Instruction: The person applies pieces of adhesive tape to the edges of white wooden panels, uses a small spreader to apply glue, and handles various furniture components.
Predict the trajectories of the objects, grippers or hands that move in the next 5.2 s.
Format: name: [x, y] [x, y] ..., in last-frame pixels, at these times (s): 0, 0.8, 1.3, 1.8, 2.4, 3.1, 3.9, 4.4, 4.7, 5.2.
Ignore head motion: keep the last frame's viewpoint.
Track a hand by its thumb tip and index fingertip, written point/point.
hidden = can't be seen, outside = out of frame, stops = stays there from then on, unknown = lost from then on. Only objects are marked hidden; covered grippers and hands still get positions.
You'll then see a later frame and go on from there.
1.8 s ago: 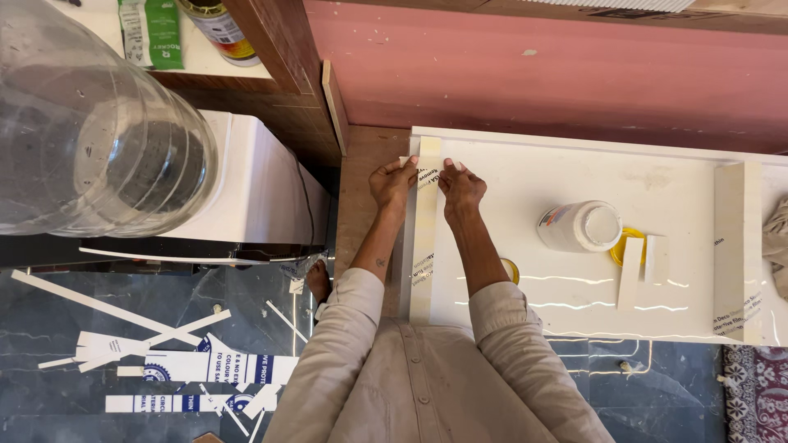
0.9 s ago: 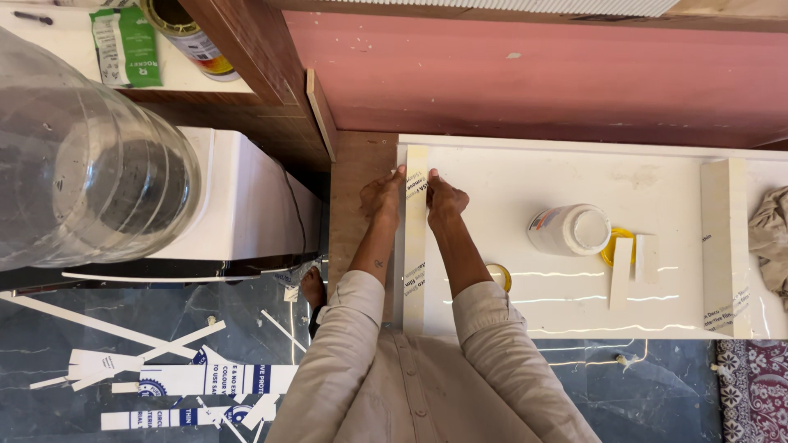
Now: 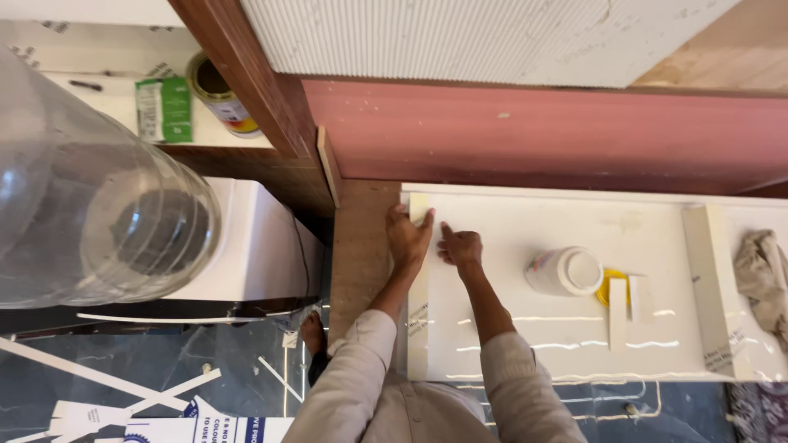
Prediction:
masking tape roll with yellow core: hidden [470, 336] [462, 362] [464, 373] [480, 324] [512, 316] stops
short piece of masking tape: hidden hidden hidden [435, 362] [429, 334] [419, 382] [471, 381] stops
left hand: [425, 214]/[401, 211] [445, 308]/[448, 294] [424, 325]/[423, 323] [450, 363]/[430, 346] [428, 341]/[410, 322] [412, 384]/[414, 366] [471, 369]/[467, 359] [470, 372]/[465, 360] [468, 369]/[463, 358] [470, 367]/[468, 308]
right hand: [443, 222]/[443, 241] [477, 362]/[480, 349] [457, 380]/[458, 353] [457, 369]/[458, 361] [459, 332]/[463, 307] [424, 389]/[418, 397] [469, 385]/[457, 380] [471, 393]/[458, 387] [468, 389]/[454, 383] [464, 387]/[452, 384]

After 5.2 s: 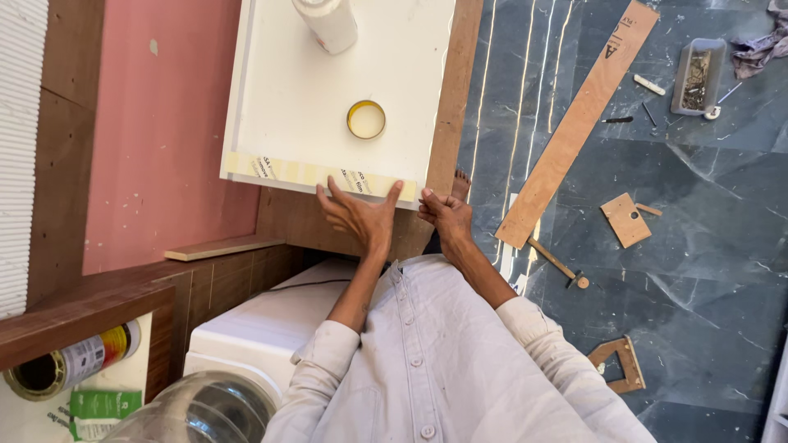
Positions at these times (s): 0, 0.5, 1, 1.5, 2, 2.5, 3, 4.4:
masking tape roll with yellow core: [366, 119] [366, 119] [366, 119] [366, 119] [411, 178] [445, 242] [454, 312] hidden
left hand: [396, 185]/[328, 176] [416, 191]/[389, 176] [417, 193]/[393, 174] [442, 222]/[392, 203] [401, 255]/[389, 249] [409, 266]/[429, 258] [429, 306]/[427, 309] [458, 285]/[446, 276]
right hand: [426, 191]/[425, 201] [422, 193]/[418, 196] [444, 209]/[442, 217] [447, 173]/[445, 165] [432, 177]/[428, 181] [470, 241]/[463, 249] [477, 308]/[424, 276] [475, 276]/[461, 276]

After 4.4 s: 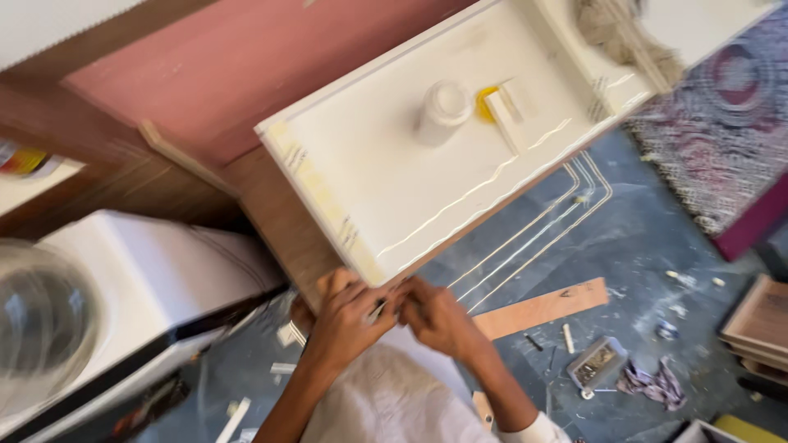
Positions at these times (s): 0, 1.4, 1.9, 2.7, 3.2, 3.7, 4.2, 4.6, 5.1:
short piece of masking tape: hidden [345, 262] [328, 252] [324, 251] [318, 267] [335, 249] [269, 144] [285, 118] [288, 121]
left hand: [391, 301]/[390, 288] [332, 272]/[345, 257] [326, 259]/[288, 232] [317, 260]/[284, 222] [318, 267]/[266, 235] [334, 248]/[284, 220] [277, 150]/[235, 134] [289, 122]/[258, 97] [293, 124]/[263, 98]
right hand: [407, 305]/[395, 298] [356, 252]/[355, 254] [352, 245]/[354, 251] [342, 254]/[339, 261] [337, 271]/[337, 276] [356, 254]/[353, 262] [345, 186]/[344, 186] [317, 127]/[314, 132] [300, 122]/[303, 132]

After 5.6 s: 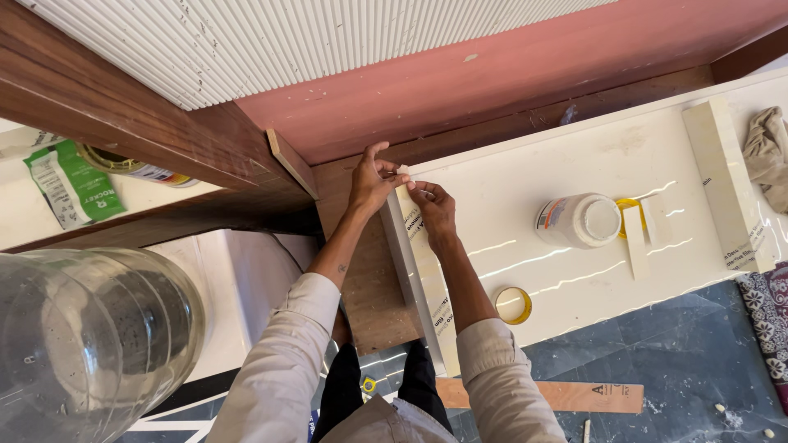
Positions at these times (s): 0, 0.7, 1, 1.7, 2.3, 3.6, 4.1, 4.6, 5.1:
left hand: [408, 178]/[385, 144] [410, 171]/[402, 169] [410, 171]/[402, 170] [407, 181]/[399, 175] [363, 344]/[361, 329] [399, 181]/[393, 176] [422, 263]/[381, 253] [431, 356]/[400, 331] [377, 396]/[355, 391]
right hand: [410, 185]/[412, 187] [410, 187]/[418, 183] [405, 186]/[415, 182] [404, 192]/[410, 181] [404, 198]/[407, 190] outside outside [534, 413]/[529, 417] [499, 319]/[523, 289]

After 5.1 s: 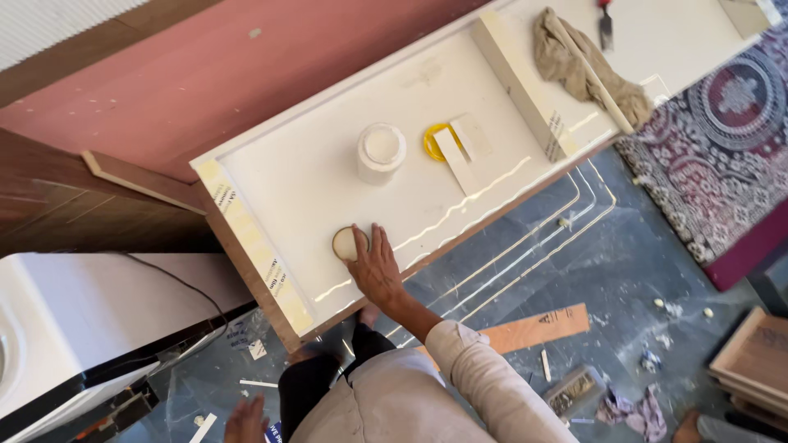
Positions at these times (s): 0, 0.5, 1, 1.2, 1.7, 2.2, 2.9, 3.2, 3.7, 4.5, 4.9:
long white laminate strip: [456, 161] [456, 161] [456, 161] [456, 161] [456, 161] [456, 161] [456, 161] [456, 161] [456, 161] [456, 161] [468, 184]
left hand: [257, 371]/[241, 375] [320, 415]/[317, 410] [388, 441]/[389, 430] [439, 442]/[443, 433] [481, 426]/[466, 421] [538, 359]/[526, 360] [528, 407]/[534, 412] [564, 412]/[573, 410] [560, 423]/[566, 416] outside [446, 368]/[444, 361]
right hand: [347, 261]/[359, 225] [354, 254]/[380, 219] [464, 306]/[476, 276] [503, 289]/[518, 262] [580, 158]/[580, 159] [557, 131]/[575, 125] [508, 221]/[512, 208] [492, 252]/[498, 239] [498, 288]/[494, 276] [497, 204]/[500, 207] [469, 216]/[500, 202]

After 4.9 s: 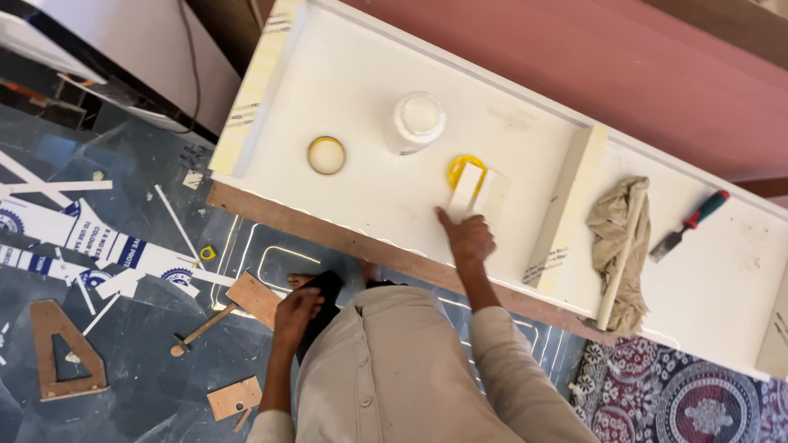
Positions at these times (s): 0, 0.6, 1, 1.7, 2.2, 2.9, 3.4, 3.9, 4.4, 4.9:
long white laminate strip: [464, 193] [503, 210] [500, 203] [502, 203] [506, 205] [501, 212] [467, 233] [324, 179] [287, 178] [287, 178]
small white glue spreader card: [491, 194] [505, 190] [500, 184] [503, 183] [505, 186] [507, 189] [458, 209] [310, 158] [275, 155] [275, 155]
yellow jar lid: [467, 174] [467, 174] [467, 174] [467, 174] [467, 174] [467, 174] [467, 174] [467, 174] [438, 160] [387, 111]
left hand: [312, 294]/[317, 292] [401, 266]/[397, 259] [464, 196]/[469, 138] [465, 189]/[492, 139] [482, 176]/[500, 142] [483, 171]/[498, 139] [411, 204]/[419, 169] [243, 389]/[237, 384] [312, 371]/[313, 367] [268, 340]/[270, 332]
right hand: [440, 213]/[474, 228] [479, 229]/[506, 240] [481, 239]/[504, 244] [463, 232]/[514, 222] [471, 234]/[506, 224] [499, 211]/[499, 212] [467, 228]/[465, 228] [340, 170]/[339, 171] [435, 185]/[437, 174] [403, 123]/[401, 126]

